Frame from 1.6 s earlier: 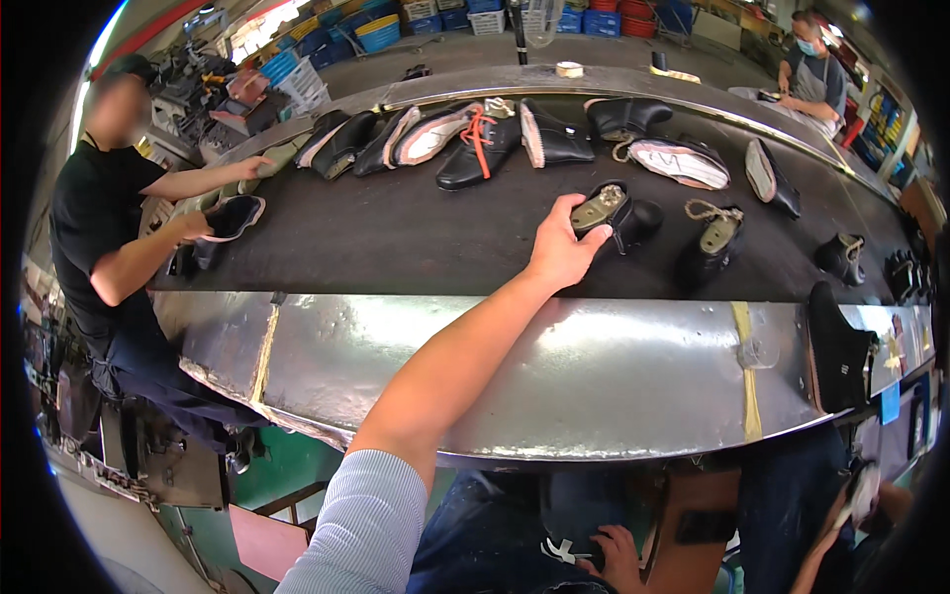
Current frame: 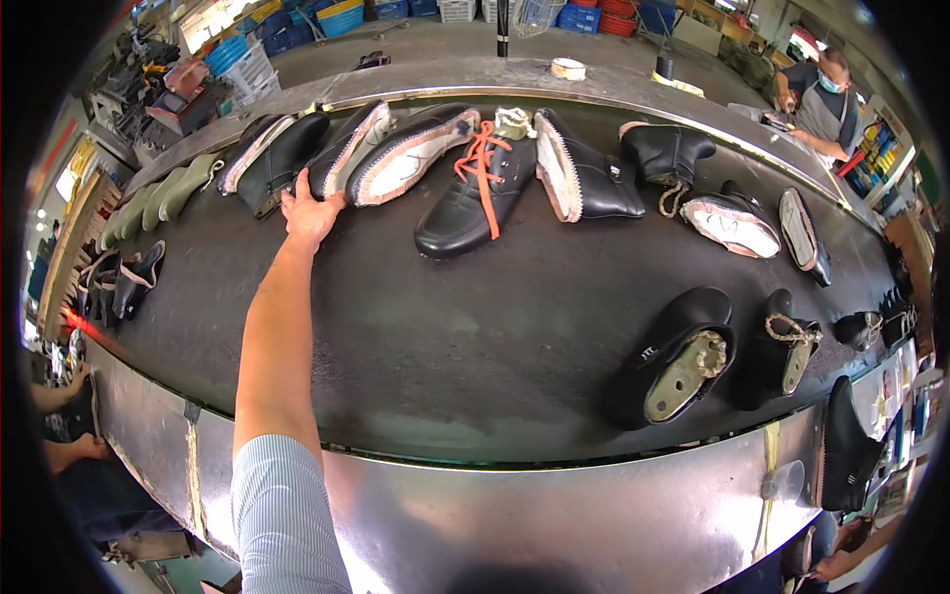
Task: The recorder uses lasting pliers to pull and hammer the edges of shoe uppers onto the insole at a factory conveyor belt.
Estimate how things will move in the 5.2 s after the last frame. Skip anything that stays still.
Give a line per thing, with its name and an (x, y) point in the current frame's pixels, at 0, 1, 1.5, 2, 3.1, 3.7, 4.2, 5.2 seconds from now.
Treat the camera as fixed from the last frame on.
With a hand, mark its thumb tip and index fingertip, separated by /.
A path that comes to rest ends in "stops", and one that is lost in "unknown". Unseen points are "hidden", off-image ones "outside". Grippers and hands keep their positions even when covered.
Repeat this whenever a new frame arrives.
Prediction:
black ankle boot with white insole: (349, 148) hidden outside outside outside outside outside outside
left hand: (344, 193)/(300, 169) outside outside outside outside outside outside outside
right hand: outside/(729, 578) outside outside outside outside outside outside outside

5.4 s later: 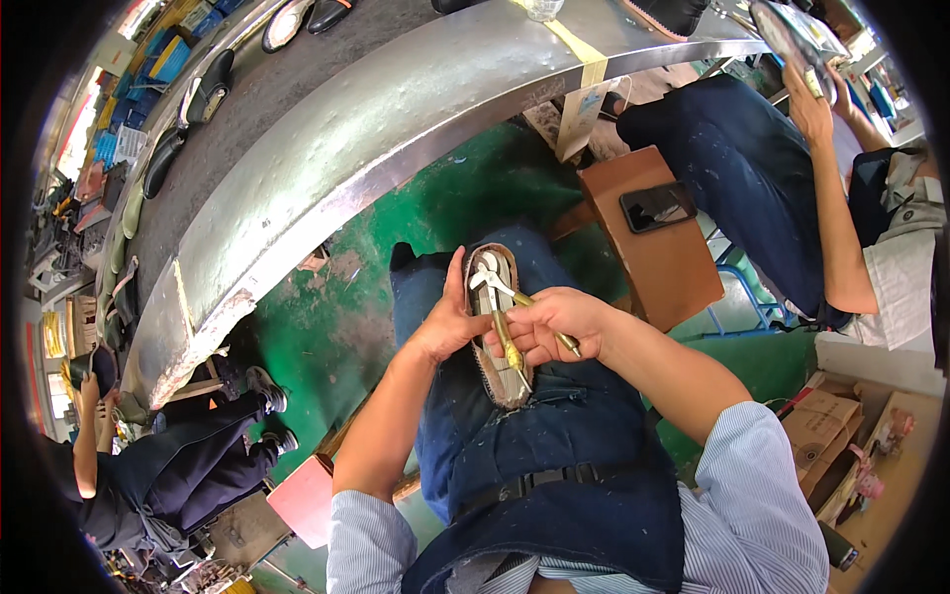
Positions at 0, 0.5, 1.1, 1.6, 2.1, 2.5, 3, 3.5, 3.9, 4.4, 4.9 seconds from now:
metal lasting pliers with yellowish handles: (505, 303) (508, 297) (509, 286) (513, 273) (488, 255) (507, 263) (515, 259) (491, 251) (502, 283) (491, 285) (477, 311)
black ankle boot with white insole: (497, 324) (488, 320) (485, 337) (487, 317) (493, 317) (485, 323) (487, 319) (488, 353) (491, 374) (489, 366) (484, 340)
left hand: (499, 321)/(461, 247) (486, 296)/(455, 247) (461, 282)/(455, 260) (464, 254)/(471, 241) (471, 269)/(467, 243) (464, 269)/(459, 245) (468, 255)/(469, 243) (510, 389)/(451, 327) (514, 414)/(455, 344) (510, 409)/(457, 324) (509, 389)/(449, 313)
right hand: (508, 309)/(489, 325) (519, 324)/(513, 326) (526, 316)/(537, 316) (539, 300)/(540, 292) (523, 276)/(528, 265) (516, 285)/(525, 279) (537, 290)/(535, 275) (490, 306)/(487, 281) (490, 332)/(491, 313) (488, 328)/(482, 290) (517, 379)/(474, 273)

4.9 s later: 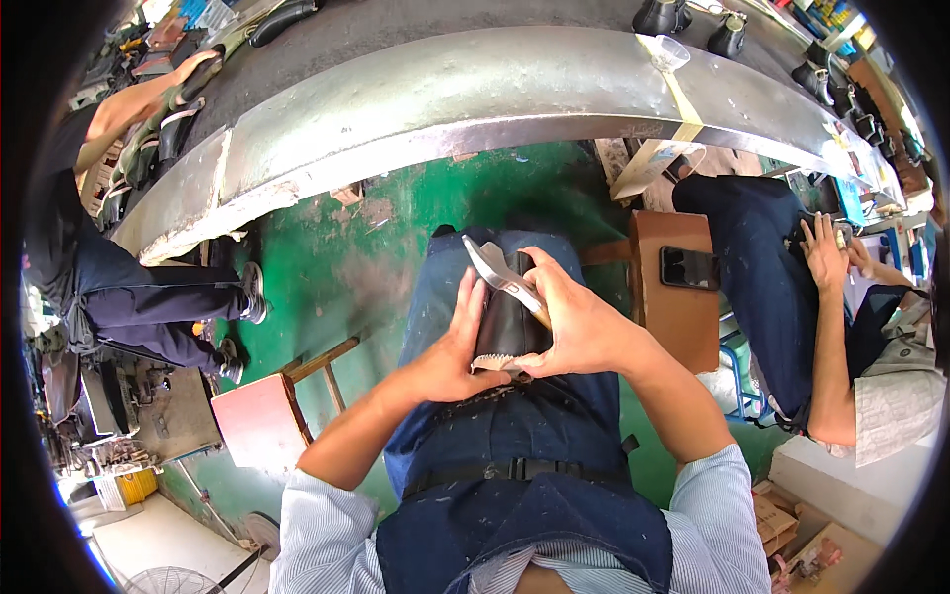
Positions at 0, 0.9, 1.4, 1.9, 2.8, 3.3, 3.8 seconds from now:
metal lasting pliers with yellowish handles: (514, 288) (562, 293) (563, 342) (556, 351) (573, 372) (568, 366) (624, 355)
black ankle boot with white insole: (506, 319) (515, 315) (533, 303) (528, 294) (490, 337) (491, 339) (520, 300)
left hand: (506, 375)/(482, 283) (491, 332)/(510, 313) (530, 351)/(497, 299) (530, 352)/(496, 291) (482, 367)/(476, 311) (485, 371)/(477, 316) (491, 299)/(506, 303)
right hand: (525, 364)/(524, 255) (548, 324)/(553, 302) (598, 358)/(582, 323) (579, 377)/(566, 348) (600, 409)/(583, 381) (619, 393)/(607, 363) (627, 398)/(623, 379)

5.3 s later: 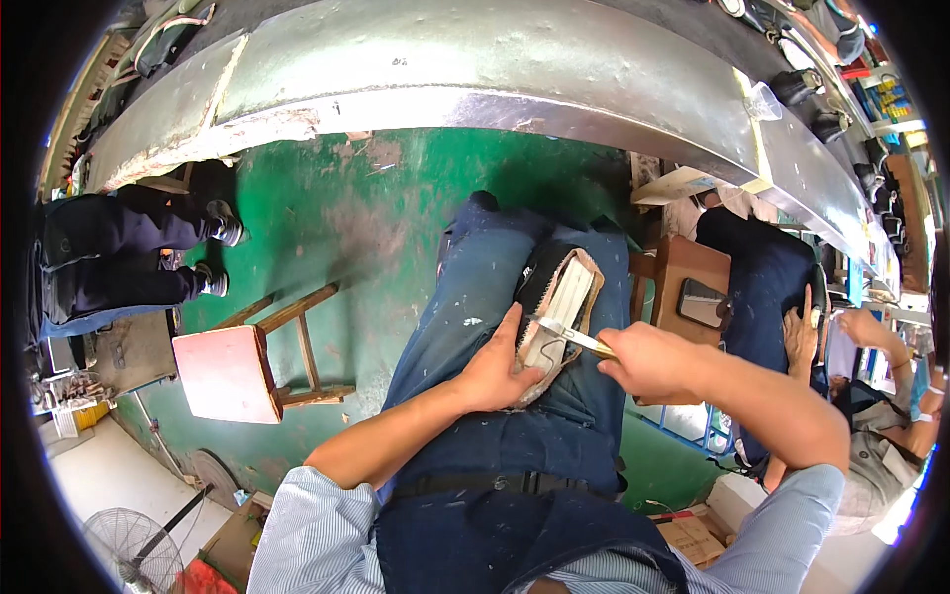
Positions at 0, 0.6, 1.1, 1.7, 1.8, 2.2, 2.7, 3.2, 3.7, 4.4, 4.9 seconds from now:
metal lasting pliers with yellowish handles: (582, 339) (572, 338) (577, 316) (575, 290) (579, 297) (559, 335) (622, 348) (592, 364) (596, 331) (602, 328) (588, 311)
black ankle boot with white insole: (554, 318) (553, 304) (549, 310) (549, 310) (547, 313) (544, 307) (553, 289) (554, 304) (557, 308) (561, 301) (563, 297)
left hand: (539, 369)/(514, 306) (521, 279)/(523, 277) (539, 308)/(540, 269) (547, 338)/(548, 292) (527, 335)/(515, 295) (518, 345)/(505, 306) (521, 331)/(507, 265) (525, 267)/(532, 273) (528, 291)/(531, 277) (569, 307)/(538, 252) (557, 305)/(563, 254)
right hand: (604, 368)/(612, 355) (583, 369)/(587, 347) (588, 351)/(595, 326) (587, 315)/(593, 319) (586, 328)/(588, 331) (566, 364)/(570, 366) (610, 373)/(598, 371) (600, 400)/(600, 373) (616, 364)/(624, 344) (617, 351)/(618, 331) (587, 344)/(585, 337)

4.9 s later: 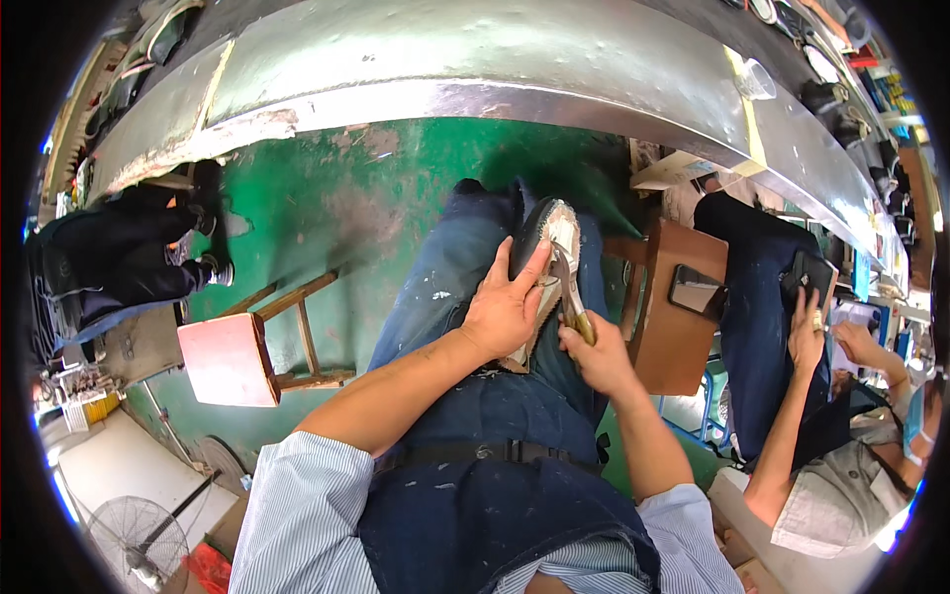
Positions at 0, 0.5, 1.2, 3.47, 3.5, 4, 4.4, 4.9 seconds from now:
metal lasting pliers with yellowish handles: (570, 297) (578, 242) (569, 312) hidden hidden (573, 256) (579, 317) (575, 330)
black ankle boot with white insole: (540, 282) (542, 289) (542, 289) outside stops
black shoe upper with white insole: hidden hidden hidden outside outside hidden (497, 291) (505, 304)
left hand: (536, 291)/(540, 239) (542, 296)/(556, 256) (521, 329)/(502, 267) outside outside outside (500, 328)/(465, 257) (530, 234)/(534, 220)
right hand: (568, 330)/(568, 323) (588, 269)/(593, 292) (572, 336)/(583, 334) (772, 358)/(781, 340) (764, 345)/(772, 327) (586, 267)/(565, 290) (576, 339)/(559, 351) (566, 367)/(560, 357)

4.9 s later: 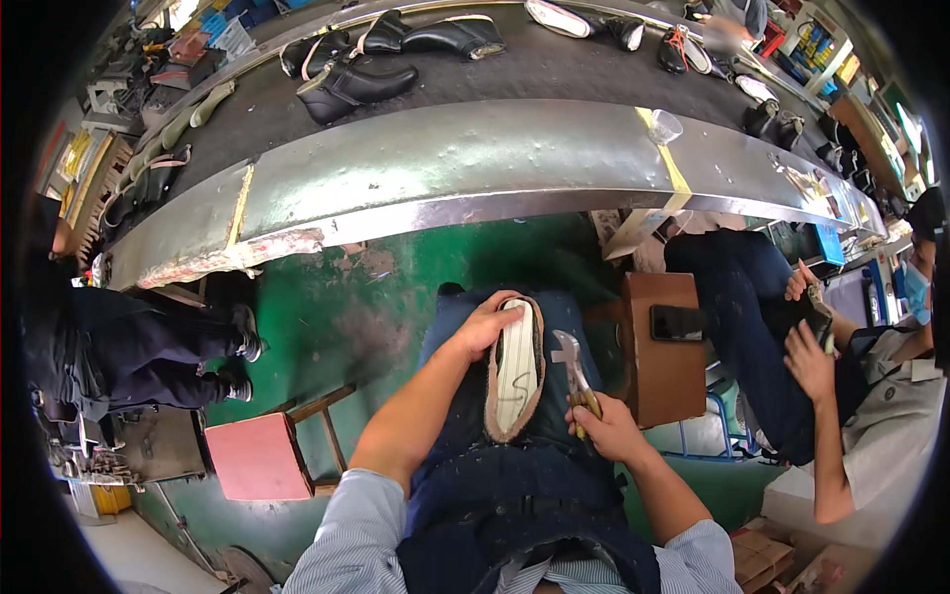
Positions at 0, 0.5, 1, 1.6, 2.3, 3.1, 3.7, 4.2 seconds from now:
metal lasting pliers with yellowish handles: (577, 379) (539, 392) (522, 376) (540, 375) (560, 331) (588, 395) (583, 387) (572, 379)
black shoe upper with white insole: (514, 368) (490, 382) (483, 383) (485, 382) (519, 373) (539, 362) (547, 365) (548, 367)
left hand: (522, 310)/(524, 299) (484, 358)/(476, 307) (470, 351)/(464, 311) (471, 344)/(468, 311) (509, 415)/(494, 355) (512, 333)/(524, 346) (513, 348)/(521, 343) (518, 362)/(519, 348)
right hand: (576, 410)/(570, 406) (552, 437)/(541, 416) (535, 415)/(529, 400) (562, 413)/(558, 400) (540, 374)/(544, 354) (594, 428)/(588, 426) (603, 415)/(594, 394) (607, 403)/(604, 381)

